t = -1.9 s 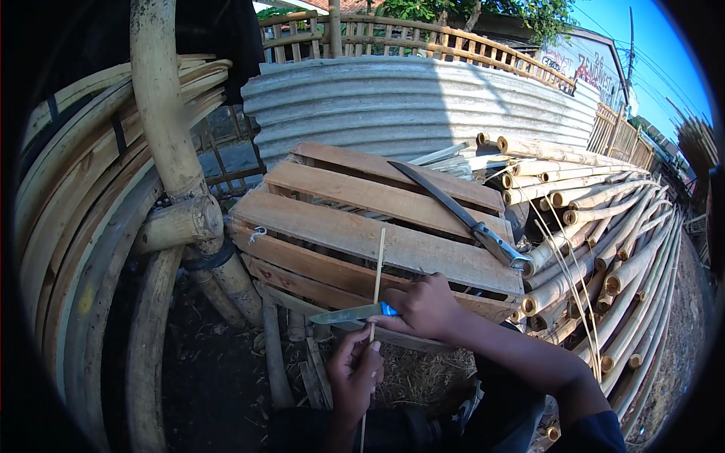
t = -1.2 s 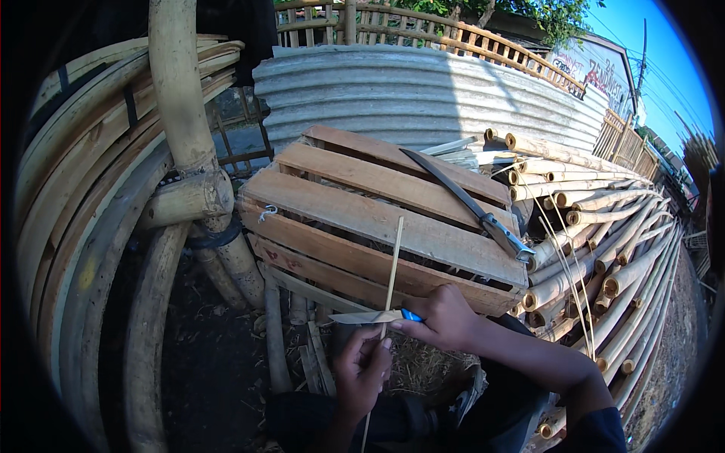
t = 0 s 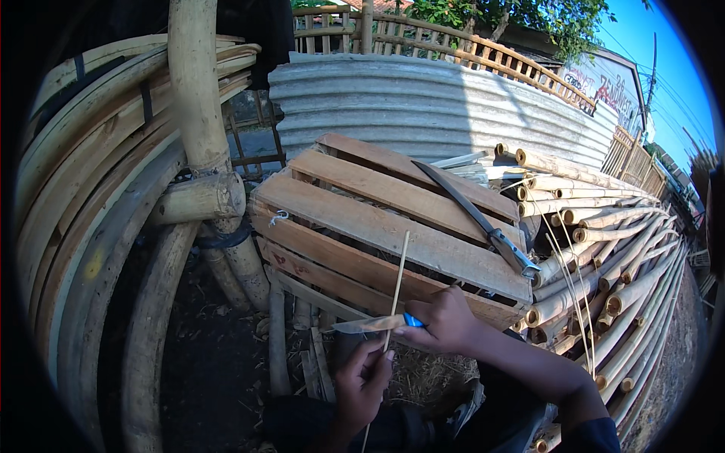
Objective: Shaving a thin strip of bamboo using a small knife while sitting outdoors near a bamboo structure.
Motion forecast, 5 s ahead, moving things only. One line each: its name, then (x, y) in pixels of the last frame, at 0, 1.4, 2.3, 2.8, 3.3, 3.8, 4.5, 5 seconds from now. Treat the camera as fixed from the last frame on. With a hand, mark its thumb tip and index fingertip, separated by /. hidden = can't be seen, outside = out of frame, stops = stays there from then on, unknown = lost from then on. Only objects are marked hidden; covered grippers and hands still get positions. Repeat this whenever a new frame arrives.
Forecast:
small blue-handled knife: (385, 323) (433, 258) (409, 264) (438, 216) (363, 314) (361, 324) (359, 332) (363, 315)
thin bamboo strip: (389, 331) (389, 329) (374, 326) (380, 328) (372, 324) stops
left hand: (388, 356)/(385, 342) (388, 348)/(387, 332) (377, 343)/(374, 329) (378, 347)/(378, 336) (364, 333)/(378, 331) (358, 333)/(372, 342) (365, 339)/(372, 354) (367, 340)/(374, 351)
right hand: (396, 328)/(422, 320) (434, 260)/(450, 282) (414, 276)/(439, 282) (438, 225)/(463, 243) (385, 330)/(396, 314) (374, 336)/(404, 326) (372, 344)/(405, 332) (372, 325)/(405, 313)

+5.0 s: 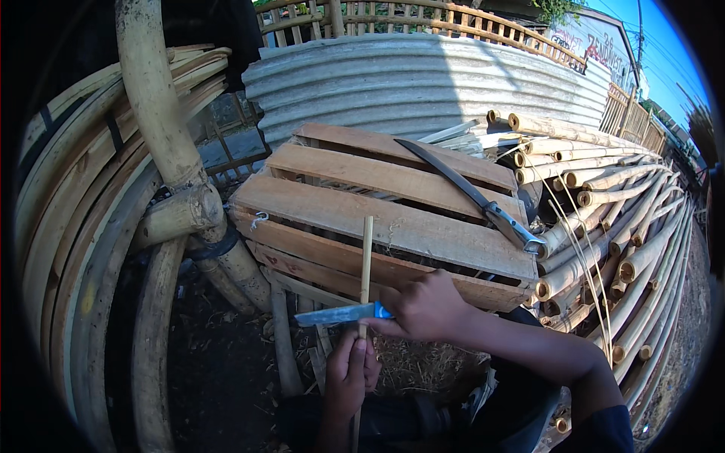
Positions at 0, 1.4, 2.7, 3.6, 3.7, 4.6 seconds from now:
small blue-handled knife: (355, 313) (511, 133) (373, 317) hidden hidden (231, 244)
thin bamboo strip: (362, 326) (406, 334) (385, 320) (347, 311) (349, 317) hidden
left hand: (361, 339)/(371, 350) (395, 383)/(402, 397) (376, 334)/(381, 318) (326, 314)/(334, 315) (342, 318)/(351, 320) (514, 424)/(526, 408)
right hand: (363, 323)/(400, 306) (512, 138)/(525, 164) (385, 331)/(414, 317) (216, 332)/(218, 328) (218, 331)/(222, 327) (258, 279)/(261, 270)

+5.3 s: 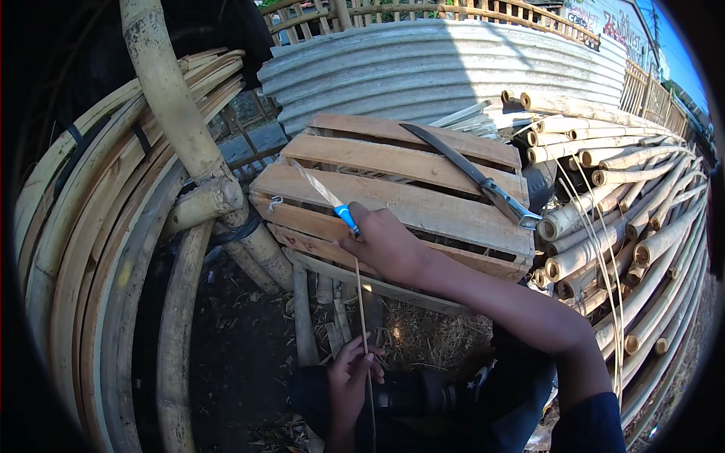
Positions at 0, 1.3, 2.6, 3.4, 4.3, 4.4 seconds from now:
small blue-handled knife: (331, 199) (348, 271) (329, 320) (361, 218) (329, 317) (331, 302)
thin bamboo strip: (364, 334) (337, 299) (341, 298) (363, 307) (339, 311) (339, 313)
left hand: (371, 355)/(368, 335) (336, 329)/(342, 314) (347, 360)/(355, 371) (363, 389)/(370, 394) (333, 349)/(340, 324) (334, 351)/(340, 325)
right hand: (349, 238)/(354, 225) (347, 280)/(369, 289) (341, 330)/(374, 309) (358, 221)/(386, 241) (337, 322)/(362, 312) (338, 310)/(365, 305)

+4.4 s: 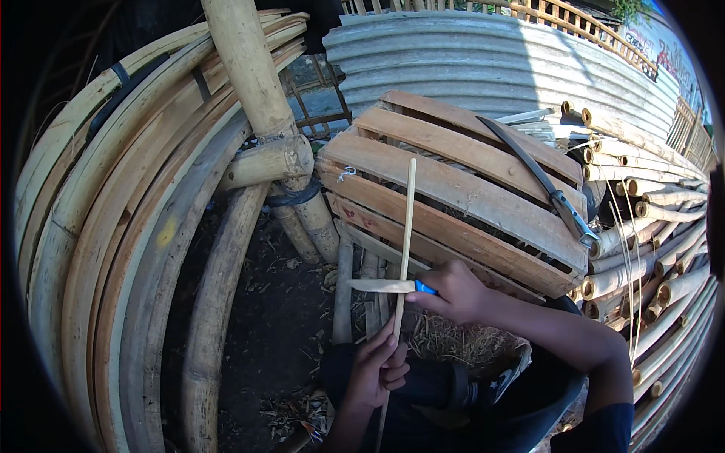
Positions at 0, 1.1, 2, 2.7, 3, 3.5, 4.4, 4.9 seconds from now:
small blue-handled knife: (398, 287) (336, 211) (333, 212) (306, 223) (336, 246) (369, 328) (366, 283) (367, 309)
thin bamboo strip: (401, 299) (321, 329) (322, 329) (302, 331) (309, 325) (371, 315) (362, 309) (369, 309)
left hand: (392, 337)/(398, 311) (322, 349)/(319, 330) (322, 350)/(319, 334) (304, 352)/(301, 336) (311, 350)/(312, 331) (360, 358)/(374, 332) (356, 361)/(366, 332) (366, 363)/(368, 336)
right hand: (407, 296)/(428, 294) (331, 213)/(350, 228) (325, 214)/(344, 226) (316, 231)/(332, 229) (335, 250)/(356, 266) (383, 327)/(416, 316) (379, 284)/(412, 288) (380, 306)/(412, 301)

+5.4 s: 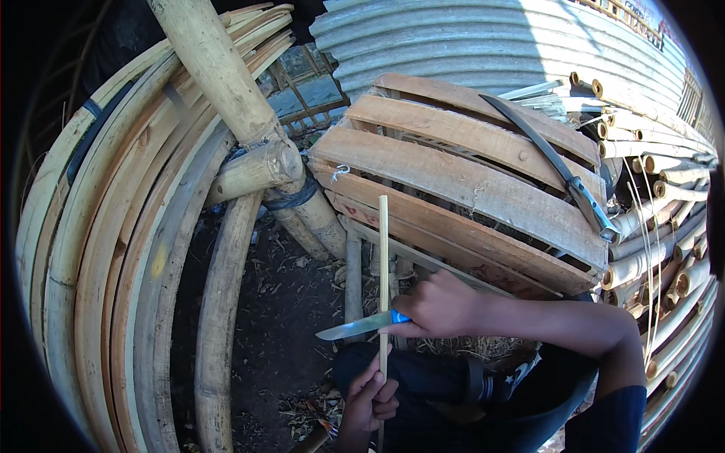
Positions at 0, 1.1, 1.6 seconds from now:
small blue-handled knife: (374, 323) (378, 283) (390, 226)
left hand: (375, 376)/(383, 348) (391, 340)/(385, 305) (387, 366)/(374, 338)
right hand: (386, 304)/(419, 294) (392, 288)/(418, 278) (386, 258)/(424, 259)

